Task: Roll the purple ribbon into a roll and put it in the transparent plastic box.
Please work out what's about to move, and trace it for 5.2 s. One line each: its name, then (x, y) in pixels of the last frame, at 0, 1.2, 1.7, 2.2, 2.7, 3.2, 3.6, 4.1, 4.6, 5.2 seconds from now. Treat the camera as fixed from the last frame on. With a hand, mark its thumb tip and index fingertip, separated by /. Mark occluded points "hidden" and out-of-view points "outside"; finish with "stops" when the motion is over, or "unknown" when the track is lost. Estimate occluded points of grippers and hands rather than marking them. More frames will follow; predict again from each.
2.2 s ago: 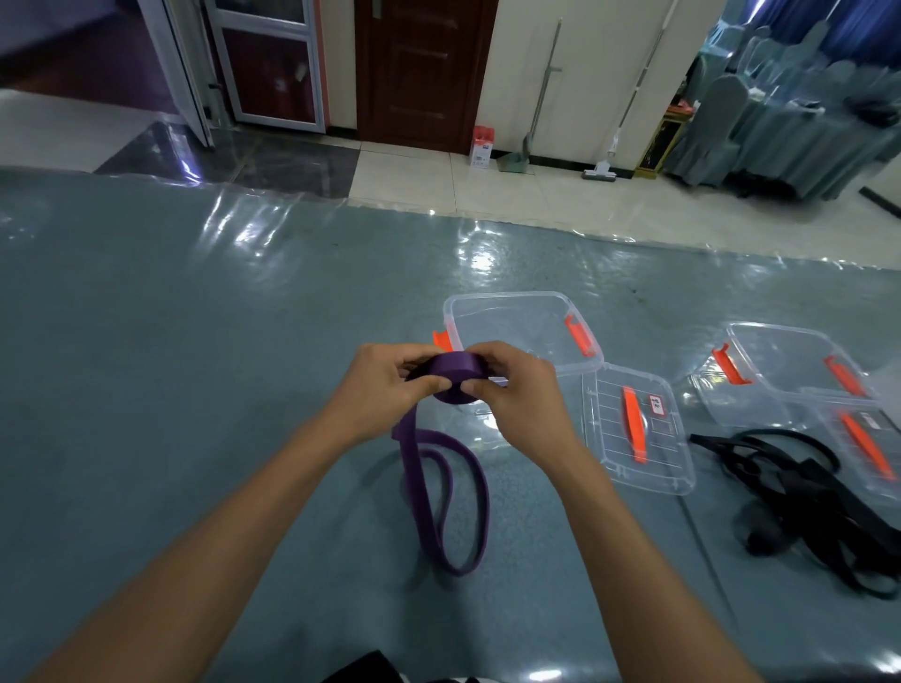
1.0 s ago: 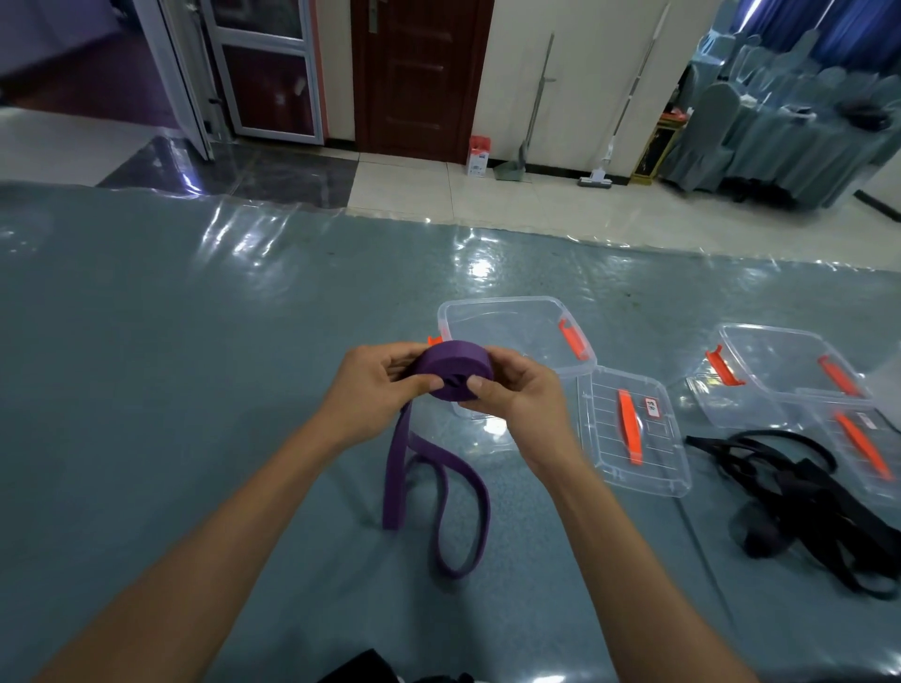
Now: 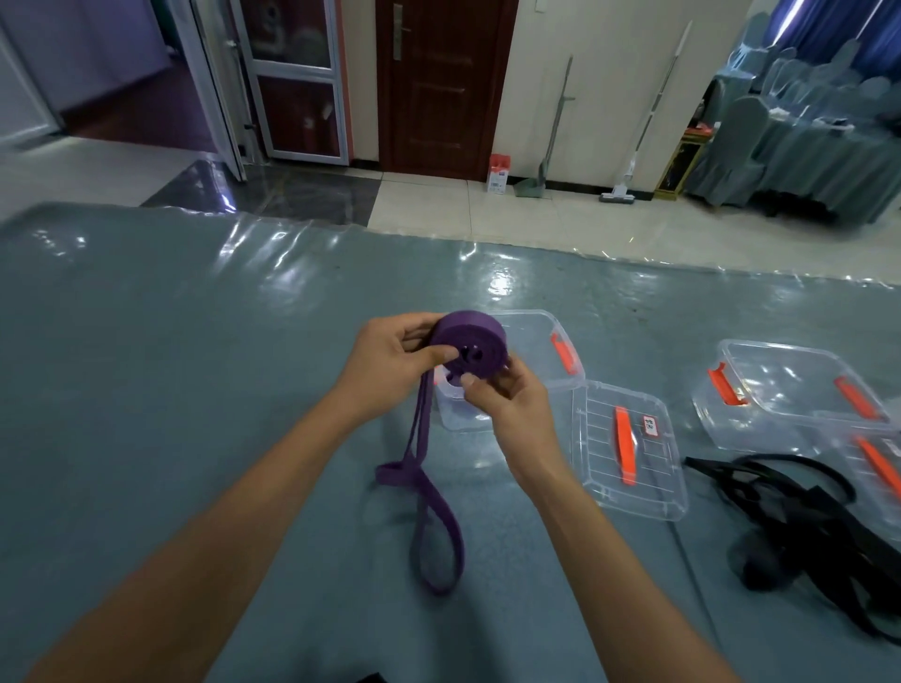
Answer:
purple ribbon: (467, 346) (597, 279) (573, 353) (567, 400) (574, 399) (583, 400) (573, 406) (590, 399) (570, 418) (567, 410)
left hand: (451, 355)/(457, 322) (590, 291)/(601, 250) (556, 363)/(569, 327) (557, 404)/(567, 384) (553, 413)/(559, 386) (563, 414)/(566, 383) (557, 416)/(556, 391) (576, 408)/(580, 376) (557, 424)/(567, 395) (552, 427)/(548, 392)
right hand: (466, 379)/(475, 349) (579, 386)/(572, 379) (579, 398)/(580, 355) (576, 405)/(568, 383) (595, 402)/(590, 367) (606, 402)/(598, 379) (598, 417)/(590, 380) (615, 406)/(604, 379) (591, 426)/(580, 397) (592, 423)/(586, 393)

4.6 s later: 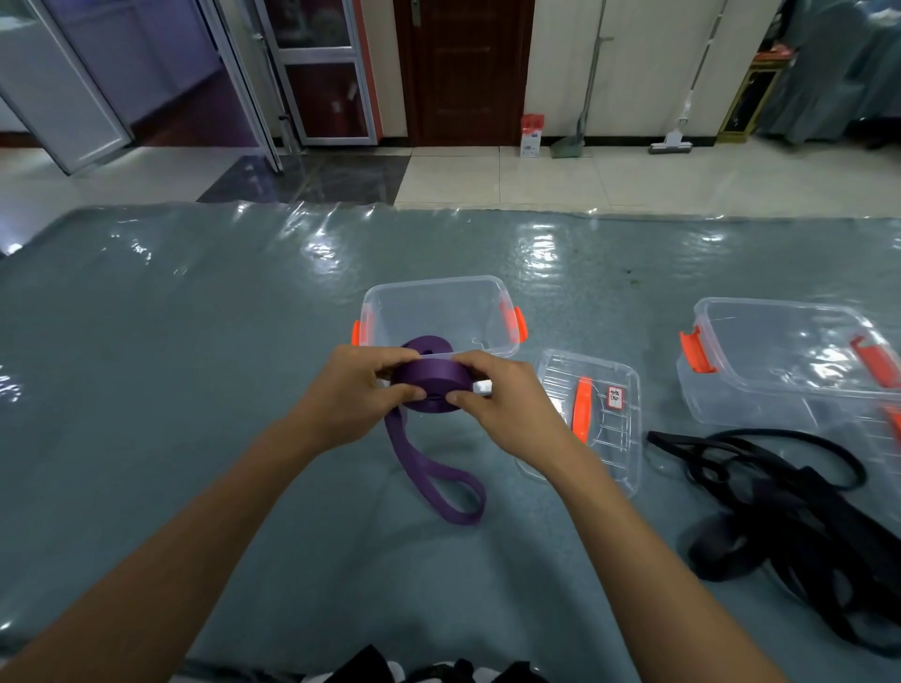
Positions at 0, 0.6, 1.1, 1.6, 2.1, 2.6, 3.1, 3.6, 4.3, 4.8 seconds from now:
purple ribbon: (431, 386) (431, 379) (434, 386) (432, 408) (439, 385) (438, 396) (431, 392) (432, 380) (434, 398) (424, 399)
left hand: (417, 393)/(428, 362) (412, 396)/(411, 360) (415, 407)/(419, 363) (413, 420)/(416, 384) (412, 406)/(416, 368) (422, 407)/(428, 375) (413, 409)/(418, 364) (408, 396)/(408, 355) (411, 411)/(413, 372) (401, 402)/(409, 377)
right hand: (453, 395)/(442, 364) (456, 392)/(457, 360) (460, 392)/(460, 357) (448, 420)/(446, 392) (462, 400)/(463, 368) (454, 401)/(444, 378) (455, 398)/(452, 367) (468, 384)/(461, 349) (459, 406)/(449, 376) (448, 404)/(447, 351)

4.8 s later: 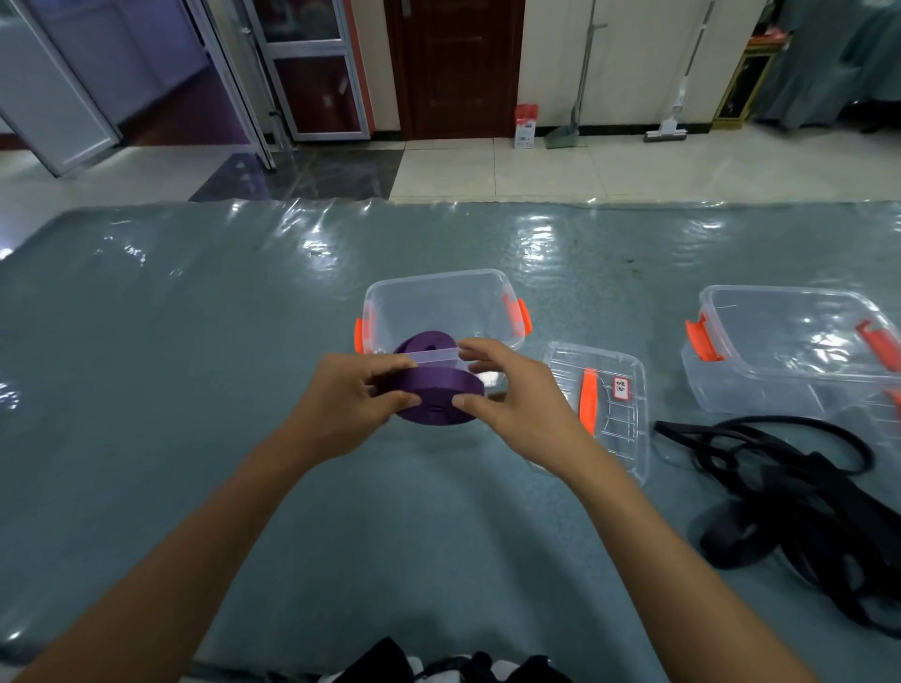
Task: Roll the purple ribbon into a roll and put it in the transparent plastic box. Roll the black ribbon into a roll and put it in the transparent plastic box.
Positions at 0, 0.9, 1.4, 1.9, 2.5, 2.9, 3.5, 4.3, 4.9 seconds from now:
purple ribbon: (434, 396) (442, 378) (445, 322) (433, 313) (433, 343) (432, 356) (437, 345) stops
wide black ribbon: (802, 521) (802, 521) (802, 521) (802, 521) (802, 521) (802, 521) (802, 521) (802, 521) (741, 517)
left hand: (410, 399)/(418, 374) (413, 376)/(416, 351) (414, 308)/(415, 300) (401, 313)/(410, 299) (409, 335)/(417, 340) (416, 346)/(411, 355) (428, 333)/(418, 344) (541, 396)/(549, 386) (778, 514)/(775, 496)
right hand: (458, 400)/(456, 346) (469, 383)/(466, 333) (472, 315)/(472, 287) (455, 305)/(456, 297) (452, 331)/(451, 327) (443, 344)/(448, 341) (456, 331)/(454, 328) (579, 437)/(583, 420) (865, 545)/(850, 518)

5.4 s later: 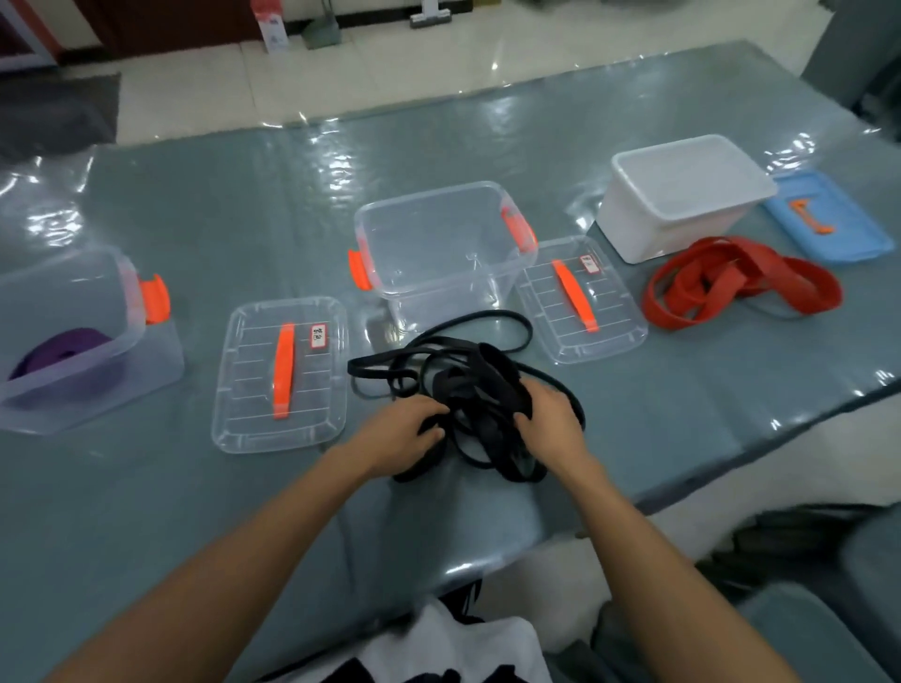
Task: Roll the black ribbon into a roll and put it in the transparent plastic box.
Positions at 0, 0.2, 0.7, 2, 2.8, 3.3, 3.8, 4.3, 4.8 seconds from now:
wide black ribbon: (481, 406) (492, 406) (482, 388) (442, 398) (446, 376) (443, 370) (448, 361) (446, 361) (442, 366)
left hand: (440, 429)/(444, 408) (444, 424)/(449, 403) (503, 352)/(514, 361) (516, 364)/(516, 349) (557, 350)/(540, 325) (546, 365)/(553, 353) (555, 361)/(544, 324) (562, 348)/(553, 317) (555, 358)/(549, 323)
right hand: (520, 419)/(519, 388) (535, 425)/(519, 411) (563, 379)/(545, 355) (562, 331)/(558, 329) (552, 336)/(554, 343) (557, 349)/(539, 324) (568, 344)/(560, 332) (573, 354)/(563, 331) (570, 356)/(555, 328)

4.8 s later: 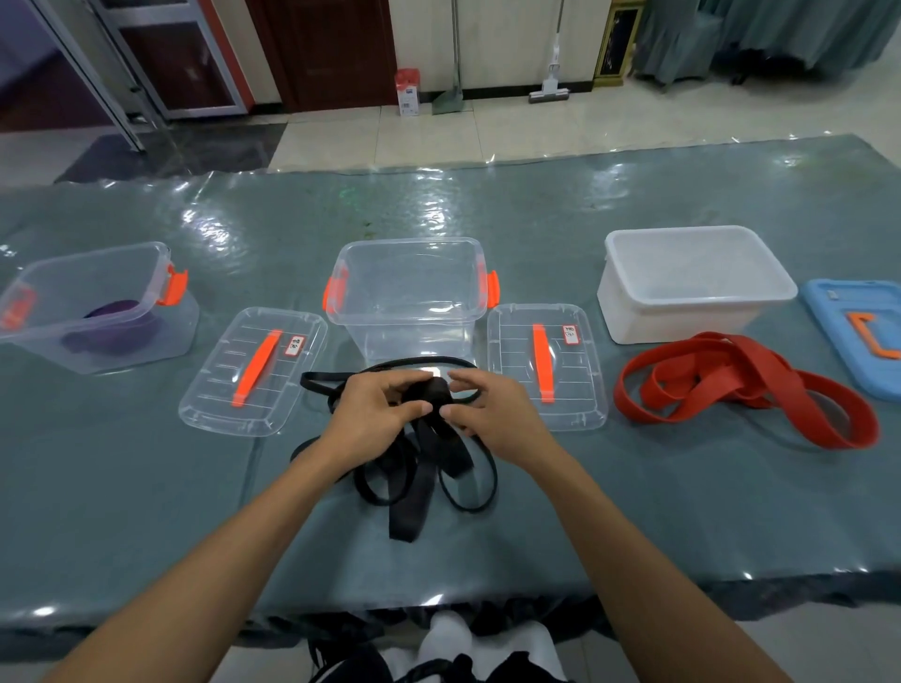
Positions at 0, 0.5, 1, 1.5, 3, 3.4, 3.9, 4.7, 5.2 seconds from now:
wide black ribbon: (429, 406) (430, 385) (391, 380) (363, 327) (291, 238) (259, 195) (198, 123) (270, 309) (270, 309)
left hand: (429, 407)/(432, 372) (431, 392)/(429, 357) (388, 391)/(397, 363) (355, 342)/(357, 308) (271, 264)/(266, 232) (233, 226)/(222, 193) (201, 161)/(185, 122) (265, 327)/(272, 297) (258, 326)/(257, 290)
right hand: (446, 409)/(445, 380) (451, 386)/(439, 371) (410, 386)/(406, 355) (378, 343)/(373, 321) (276, 357)/(294, 309) (319, 303)/(306, 301) (294, 168)/(261, 132) (283, 318)/(297, 271) (288, 319)/(281, 290)

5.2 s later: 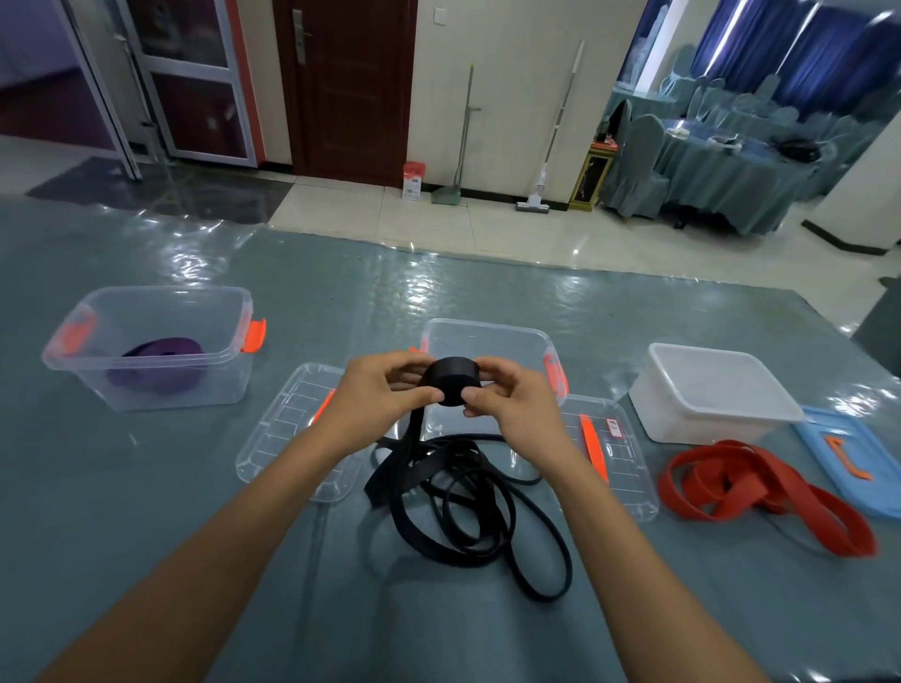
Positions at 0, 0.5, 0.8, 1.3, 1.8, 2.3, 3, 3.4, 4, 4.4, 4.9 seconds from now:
wide black ribbon: (450, 383) (445, 410) (451, 405) (444, 424) (447, 432) (450, 414) (438, 419) (439, 424) (445, 415) (447, 401) (451, 397)
left hand: (436, 397)/(439, 364) (441, 423)/(450, 400) (443, 423)/(446, 383) (442, 433)/(453, 406) (436, 450)/(447, 423) (434, 432)/(442, 396) (423, 442)/(432, 394) (430, 444)/(437, 409) (434, 432)/(440, 395) (426, 419)/(432, 381) (430, 416)/(430, 370)
right hand: (464, 394)/(466, 367) (461, 422)/(451, 391) (478, 410)/(462, 393) (459, 442)/(451, 411) (456, 451)/(453, 407) (464, 432)/(459, 396) (451, 440)/(449, 402) (453, 437)/(446, 406) (453, 437)/(453, 392) (457, 420)/(459, 387) (466, 409)/(463, 379)

